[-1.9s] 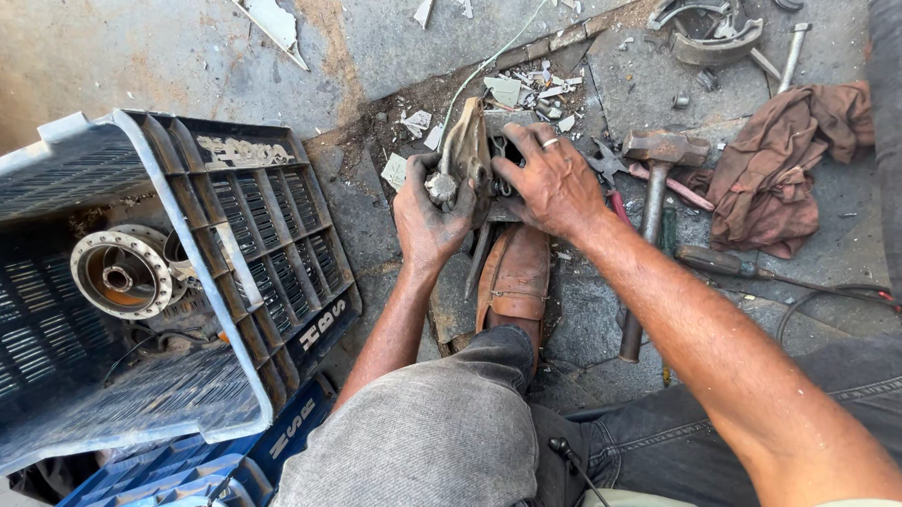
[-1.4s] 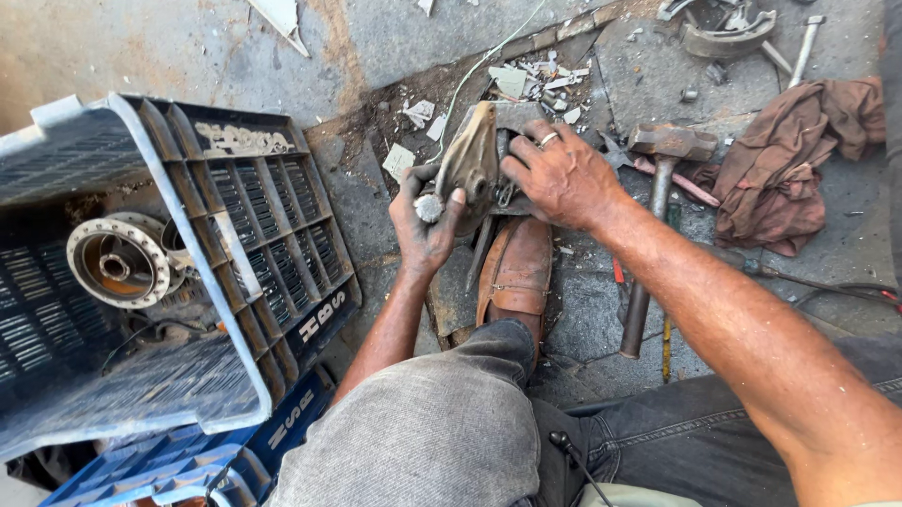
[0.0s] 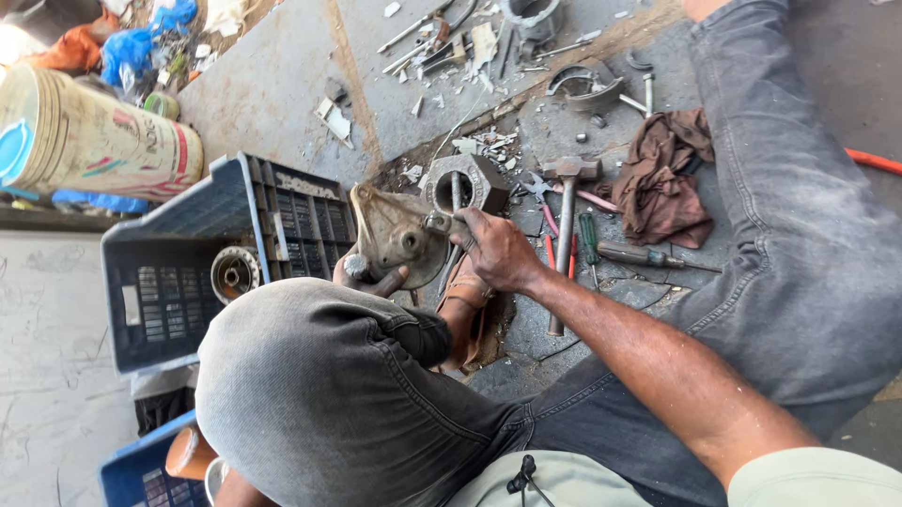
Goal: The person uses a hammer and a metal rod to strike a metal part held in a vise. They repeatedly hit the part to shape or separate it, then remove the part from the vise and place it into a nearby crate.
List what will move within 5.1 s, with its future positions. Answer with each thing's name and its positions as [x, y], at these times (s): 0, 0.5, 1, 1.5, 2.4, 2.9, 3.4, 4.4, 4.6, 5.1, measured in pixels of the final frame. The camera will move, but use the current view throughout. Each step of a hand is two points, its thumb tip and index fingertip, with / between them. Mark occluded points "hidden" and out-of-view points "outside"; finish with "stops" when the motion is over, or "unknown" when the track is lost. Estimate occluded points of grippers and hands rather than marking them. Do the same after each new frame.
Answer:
metal brake plate with lever: [400, 237] [437, 239] [421, 216] [417, 213] [407, 204] [406, 201] [405, 201] [409, 204] [409, 203] [411, 196]
steel chisel rod: [357, 266] [402, 250] [391, 226] [388, 213] [350, 216] [374, 223] [372, 229] [378, 236] [373, 232] [380, 215]
left hand: [407, 235]/[394, 237] [426, 242]/[414, 249] [411, 209]/[411, 231] [404, 199]/[411, 221] [358, 192]/[371, 212] [373, 204]/[395, 224] [363, 216]/[383, 241] [375, 223]/[392, 244] [363, 223]/[382, 246] [385, 191]/[402, 213]
right hand: [454, 234]/[458, 219] [483, 236]/[496, 242] [469, 221]/[486, 222] [454, 221]/[468, 217] stops

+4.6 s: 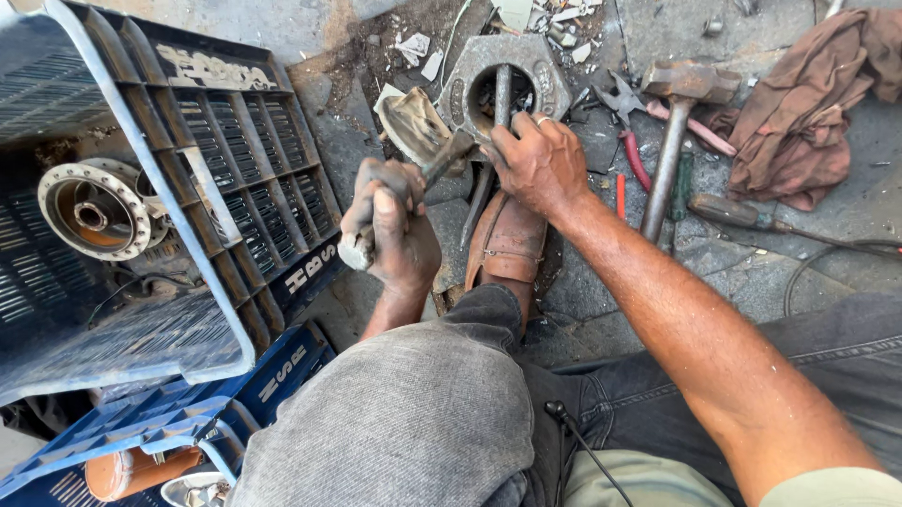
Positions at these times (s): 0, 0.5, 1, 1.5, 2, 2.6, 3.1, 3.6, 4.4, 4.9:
metal brake plate with lever: [417, 127] [423, 117] [391, 107] [400, 151] stops
steel chisel rod: [395, 208] [399, 173] [423, 152] [412, 161] [424, 159] [464, 152] [469, 119] [490, 114] [506, 128] [504, 144]
steel-handled sledge hammer: [671, 152] [671, 152] [671, 152] [671, 152] [691, 200] [415, 411] outside outside outside outside
left hand: [382, 201]/[404, 225] [412, 133]/[432, 165] [455, 98]/[457, 137] [446, 109]/[452, 134] [456, 121]/[458, 140] [510, 126]/[498, 97] [498, 119]/[485, 103] [511, 116]/[502, 101] [532, 132]/[516, 125] [528, 150]/[510, 142]
right hand: [486, 151]/[503, 139] [486, 150]/[502, 139] [485, 154]/[504, 140] [635, 150]/[687, 121] [664, 172]/[683, 153] [542, 320]/[509, 224] [762, 111]/[796, 17] outside [724, 212]/[764, 184] [874, 125]/[893, 120]

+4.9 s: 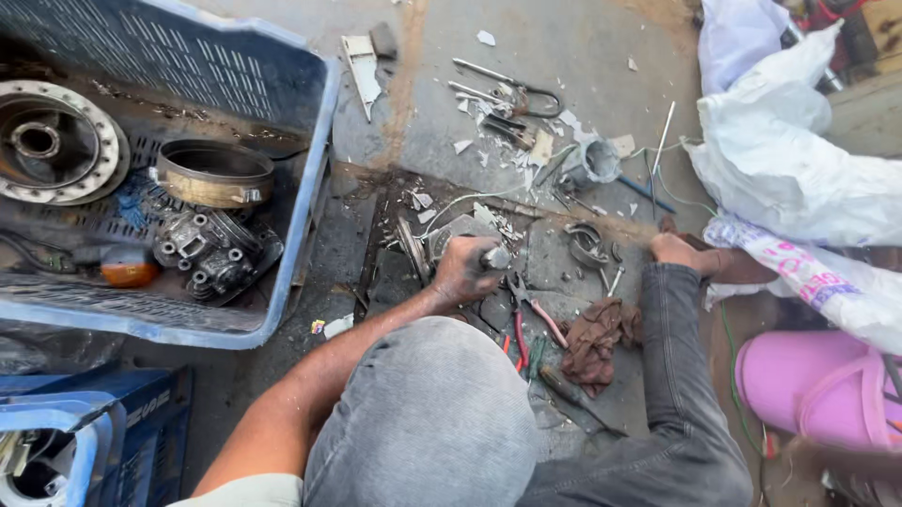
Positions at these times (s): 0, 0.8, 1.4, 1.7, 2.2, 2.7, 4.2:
steel chisel rod: [489, 259] [419, 217] [426, 230] [451, 223] [469, 230] [498, 249] [437, 224]
steel-handled sledge hammer: [846, 468] [676, 354] [609, 343] [595, 346] [591, 337] [566, 292] [630, 343]
left hand: [500, 268]/[494, 259] [444, 222]/[438, 231] [452, 237]/[445, 230] [473, 233]/[464, 240] [489, 236]/[478, 244] [516, 253]/[507, 250] [464, 228]/[456, 239]
right hand: [646, 309]/[647, 316] [661, 396]/[633, 394] [595, 375]/[577, 387] [582, 378]/[566, 391] [578, 372]/[566, 387] [574, 336]/[581, 332] [625, 376]/[599, 384]

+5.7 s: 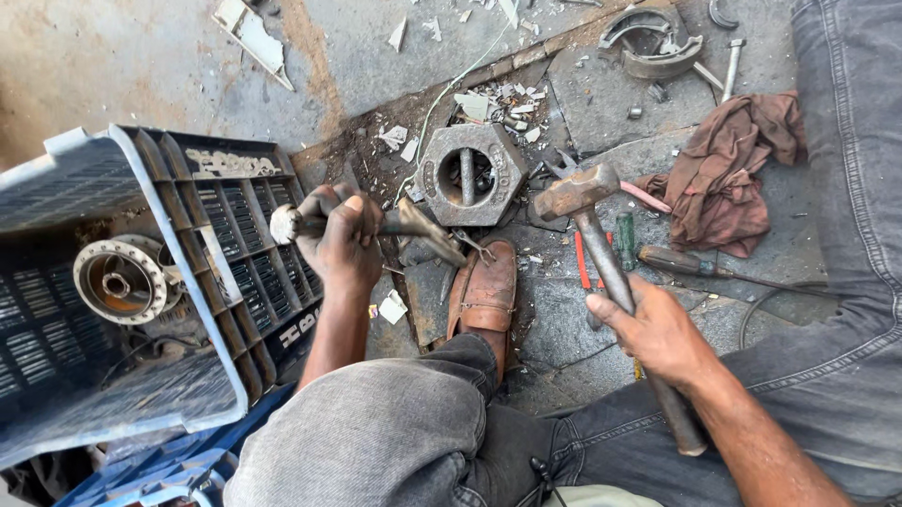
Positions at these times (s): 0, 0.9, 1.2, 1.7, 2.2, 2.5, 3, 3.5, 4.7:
metal brake plate with lever: [434, 232] [409, 270] [413, 268] [424, 244] [414, 242] [412, 243] [414, 243] [415, 218] [449, 176]
steel chisel rod: [338, 224] [348, 302] [371, 308] [389, 267] [383, 273] [376, 273] [375, 273] [387, 242] [418, 198]
steel-handled sledge hammer: [609, 268] [571, 267] stops
left hand: [354, 204]/[338, 230] [374, 290]/[369, 297] [397, 296]/[372, 301] [428, 265]/[390, 259] [407, 256]/[387, 262] [402, 254]/[386, 261] [401, 255]/[384, 263] [408, 222]/[388, 232] [455, 183]/[424, 188]
right hand: [591, 304]/[610, 317] [489, 314]/[495, 269] [434, 278]/[449, 276] [465, 261]/[478, 260] [463, 261]/[471, 267] [443, 271]/[450, 247] [445, 268]/[454, 245] [457, 257]/[462, 233] [489, 218]/[507, 218]

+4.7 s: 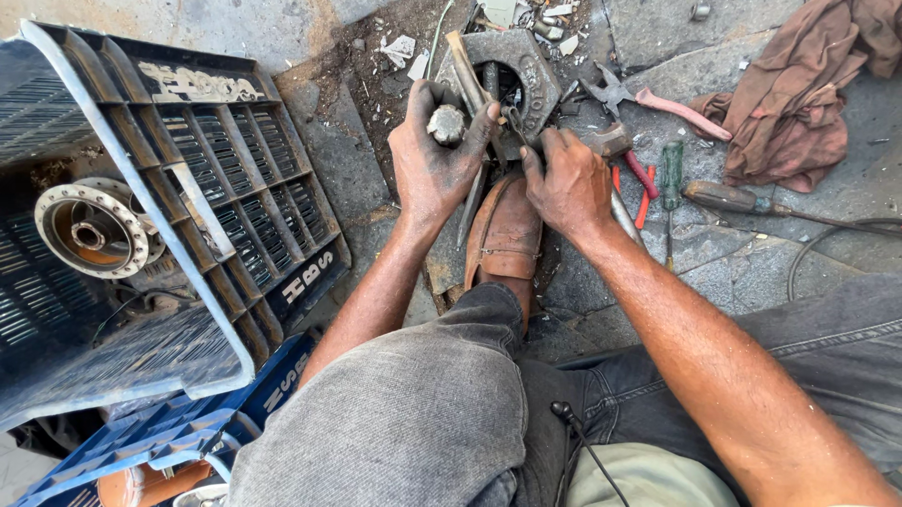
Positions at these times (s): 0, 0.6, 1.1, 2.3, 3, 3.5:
metal brake plate with lever: [478, 99] [458, 98] [468, 119] [471, 90] [486, 93] [485, 106]
steel chisel rod: [447, 125] [424, 122] [414, 86] [434, 118] [346, 113] [436, 82]
left hand: [494, 106]/[454, 113] [460, 106]/[415, 77] [445, 90]/[420, 98] [470, 95]/[444, 87] [388, 71]/[406, 72] [499, 29]/[486, 71]
right hand: [525, 152]/[546, 153] [522, 158]/[543, 148] [520, 165]/[537, 139] [506, 162]/[528, 142] [481, 161]/[503, 129] [464, 170]/[481, 142]

